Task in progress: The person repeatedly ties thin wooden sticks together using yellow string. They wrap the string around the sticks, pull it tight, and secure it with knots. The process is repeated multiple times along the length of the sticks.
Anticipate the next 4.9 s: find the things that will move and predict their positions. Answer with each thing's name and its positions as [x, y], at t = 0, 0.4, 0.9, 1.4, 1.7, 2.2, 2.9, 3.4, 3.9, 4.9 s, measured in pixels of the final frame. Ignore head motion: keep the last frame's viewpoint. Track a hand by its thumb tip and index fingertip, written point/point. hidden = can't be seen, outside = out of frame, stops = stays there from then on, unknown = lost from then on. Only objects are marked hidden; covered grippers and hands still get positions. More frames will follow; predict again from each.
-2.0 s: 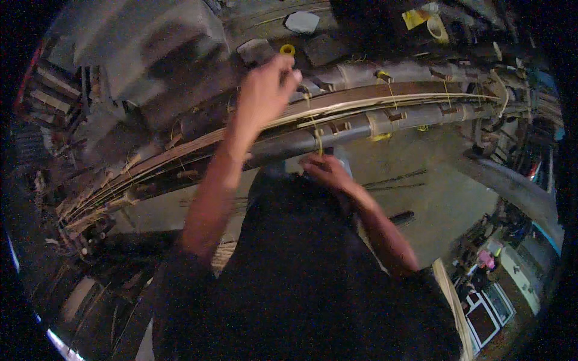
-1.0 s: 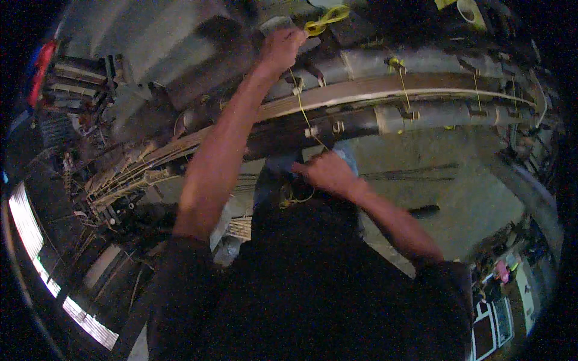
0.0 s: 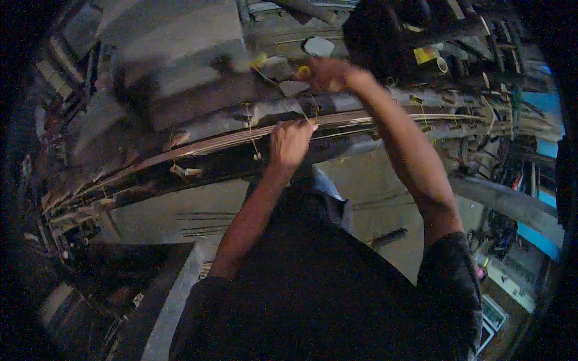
yellow string with bundled ends: [305, 117] [301, 137] [309, 127] [309, 127] [309, 127] [309, 127] hidden hidden hidden hidden
yellow string with bundled ends: [252, 140] [252, 140] [252, 140] [224, 139] [240, 157] [248, 142] [241, 146] [234, 150] hidden hidden
yellow string with bundled ends: hidden hidden hidden hidden hidden hidden [163, 155] [167, 172] [158, 173] [139, 175]
yellow string with bundled ends: hidden hidden hidden hidden hidden hidden hidden hidden [146, 182] [139, 164]
left hand: [310, 131]/[303, 129] [305, 113]/[302, 117] [253, 70]/[251, 75] [243, 140]/[241, 138] [239, 144]/[235, 143] [241, 83]/[239, 91] [174, 164]/[173, 163] [157, 150]/[166, 154] [160, 104]/[163, 102] [137, 172]/[135, 170]
right hand: [292, 72]/[289, 64] [288, 190]/[281, 183] [288, 223]/[282, 194] [188, 133]/[188, 114] [229, 162]/[225, 152] [247, 209]/[229, 194] [132, 124]/[128, 106] [176, 223]/[179, 217] [211, 154]/[215, 149] [121, 138]/[125, 137]

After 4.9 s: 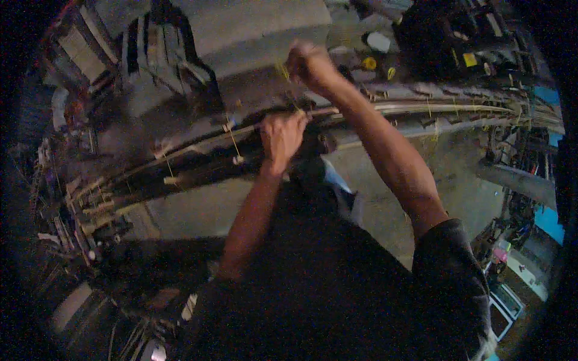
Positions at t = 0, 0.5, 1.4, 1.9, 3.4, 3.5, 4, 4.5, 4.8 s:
yellow string with bundled ends: [298, 108] [302, 125] [310, 124] [315, 124] hidden hidden hidden hidden hidden
yellow string with bundled ends: [234, 143] [230, 136] [224, 125] [234, 145] [220, 152] [220, 152] hidden hidden hidden
yellow string with bundled ends: hidden hidden [179, 160] hidden [167, 169] [169, 168] [161, 170] stops
yellow string with bundled ends: hidden hidden hidden hidden hidden hidden [157, 178] [148, 156] [142, 180]
left hand: [306, 114]/[300, 113] [304, 61]/[302, 72] [239, 129]/[235, 126] [240, 86]/[239, 97] [156, 135]/[163, 137] [170, 105]/[172, 116] [114, 177]/[126, 172] [137, 170]/[139, 166] [124, 177]/[130, 175]
right hand: [295, 69]/[293, 71] [295, 189]/[292, 182] [219, 77]/[224, 78] [226, 200]/[226, 195] [172, 217]/[181, 214] [180, 217]/[185, 209] [143, 213]/[147, 208] [129, 131]/[139, 125] [142, 222]/[145, 217]

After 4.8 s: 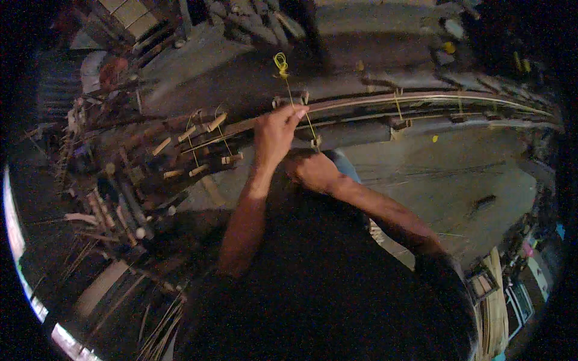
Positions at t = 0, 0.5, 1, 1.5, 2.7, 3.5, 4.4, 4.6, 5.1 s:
yellow string with bundled ends: [225, 142] [225, 142] [199, 159] [221, 146] [213, 145] stops
yellow string with bundled ends: hidden hidden hidden hidden [188, 127] [190, 148] [168, 171] [177, 162] [187, 158]
left hand: [305, 110]/[306, 111] [270, 45]/[268, 43] [223, 131]/[224, 128] [221, 136]/[225, 132] [208, 135]/[208, 131] [191, 118]/[196, 121] [154, 115]/[161, 119] [173, 83]/[174, 92] [181, 86]/[169, 91]
right hand: [296, 182]/[298, 175] [284, 217]/[268, 186] [155, 147]/[157, 135] [222, 182]/[221, 174] [146, 108]/[157, 97] [195, 204]/[199, 202] [191, 239]/[186, 232] [205, 257]/[202, 253] [225, 230]/[221, 224]

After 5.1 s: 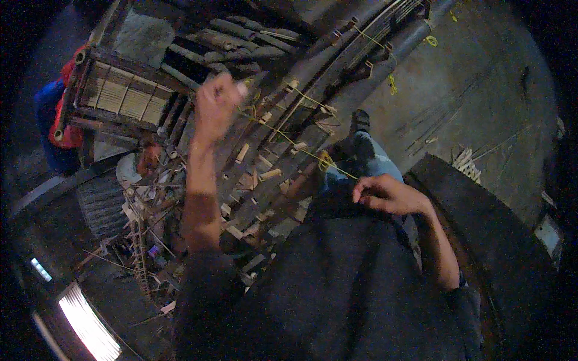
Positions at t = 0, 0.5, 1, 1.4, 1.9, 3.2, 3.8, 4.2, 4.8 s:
yellow string with bundled ends: [284, 137] [270, 142] hidden hidden hidden hidden hidden hidden hidden
long thin wooden stick: hidden hidden hidden [479, 92] [468, 80] hidden hidden hidden [378, 5]
left hand: [238, 75]/[226, 90] [251, 131]/[248, 130] [256, 141]/[248, 139] [266, 64]/[254, 67] [458, 5]/outside [434, 67]/[435, 70] [346, 93]/[336, 84] [337, 89]/[330, 82] [273, 135]/[266, 135]
right hand: [364, 201]/[357, 197] [398, 177]/[399, 170] [394, 229]/[391, 232] [426, 162]/[427, 161] [442, 98]/[441, 101] unknown

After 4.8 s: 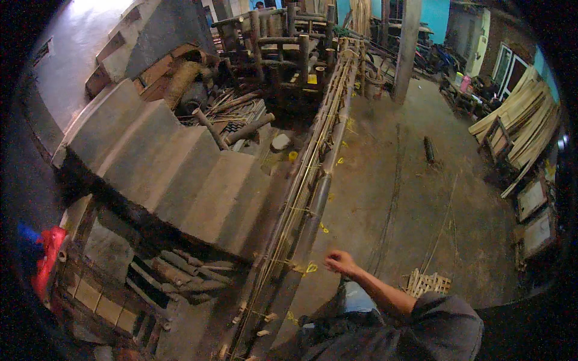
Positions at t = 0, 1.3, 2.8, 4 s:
left hand: outside [333, 70]/[332, 70] [344, 70]/[342, 71] [325, 80]/[322, 83]
right hand: [325, 261]/[325, 258] [408, 190]/[408, 194] [358, 78]/[357, 81] [361, 74]/[357, 77]

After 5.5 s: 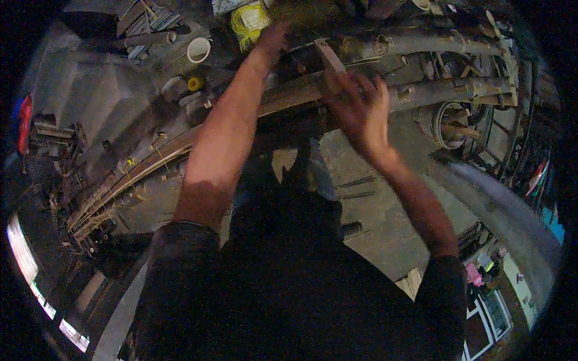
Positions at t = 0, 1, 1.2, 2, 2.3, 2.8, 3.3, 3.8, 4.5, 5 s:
yellow string with bundled ends: hidden [110, 197] [110, 197] [110, 197] [110, 197] [110, 197] [109, 197] [108, 197] [126, 191] [129, 185]
yellow string with bundled ends: hidden [166, 145] [152, 169] stops
yellow string with bundled ends: hidden [128, 182] [128, 182] [128, 182] [120, 193] [125, 178] [147, 173] [129, 180] stops
left hand: [295, 19]/[298, 25] [181, 147]/[180, 147] [177, 154]/[178, 153] [116, 127]/[122, 121] [136, 182]/[138, 175] [151, 173]/[150, 172] [141, 112]/[145, 112] [107, 181]/[110, 176] [120, 190]/[125, 192] [100, 145]/[103, 137]
right hand: [338, 105]/[331, 91] [148, 116]/[156, 111] [156, 179]/[157, 174] [171, 199]/[171, 190] [136, 214]/[135, 210] [103, 171]/[101, 164] [167, 211]/[162, 202] [122, 223]/[123, 219] [143, 221]/[145, 218] [137, 234]/[133, 223]

